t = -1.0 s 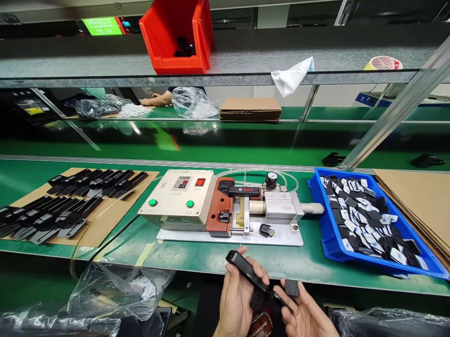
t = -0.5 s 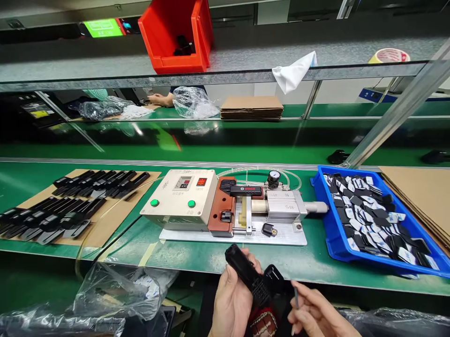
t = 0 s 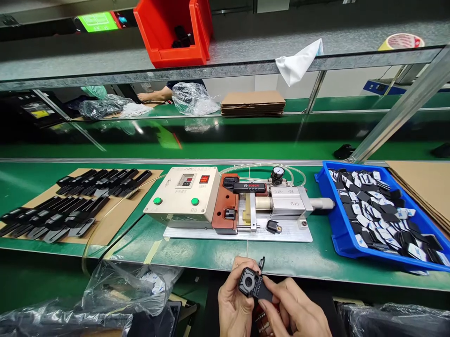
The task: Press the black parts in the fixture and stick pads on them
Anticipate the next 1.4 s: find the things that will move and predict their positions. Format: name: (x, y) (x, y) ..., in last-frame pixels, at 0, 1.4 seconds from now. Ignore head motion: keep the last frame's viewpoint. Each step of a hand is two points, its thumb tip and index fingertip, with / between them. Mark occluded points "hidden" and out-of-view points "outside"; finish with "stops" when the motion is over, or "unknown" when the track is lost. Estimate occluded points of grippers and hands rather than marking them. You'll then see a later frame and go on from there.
long black plastic handle: (250, 282) (225, 262)
left hand: (246, 297)/(252, 270) (221, 274)/(227, 243)

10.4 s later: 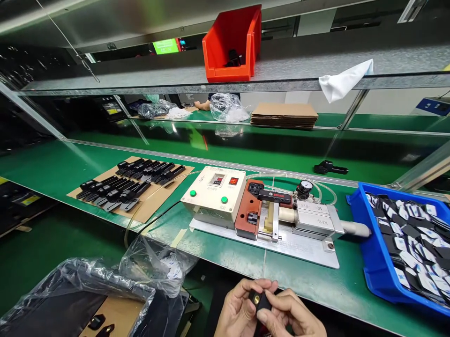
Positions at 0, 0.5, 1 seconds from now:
small black part with brass insert: (259, 301) (243, 291) (236, 249)
small black part with brass insert: (252, 218) (252, 218) (287, 221)
left hand: (253, 300)/(260, 291) (235, 286)/(245, 280) (233, 249)/(236, 239)

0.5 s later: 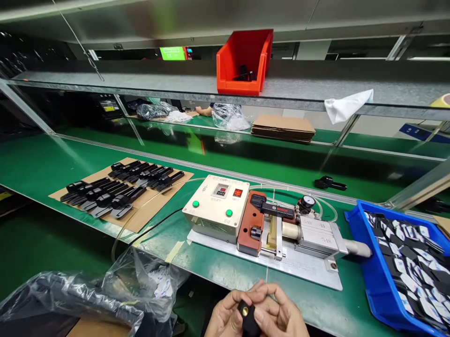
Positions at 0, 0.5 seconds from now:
small black part with brass insert: (248, 317) (242, 269)
small black part with brass insert: (256, 232) (292, 238)
left hand: (239, 311)/(249, 304) (239, 268)/(243, 257)

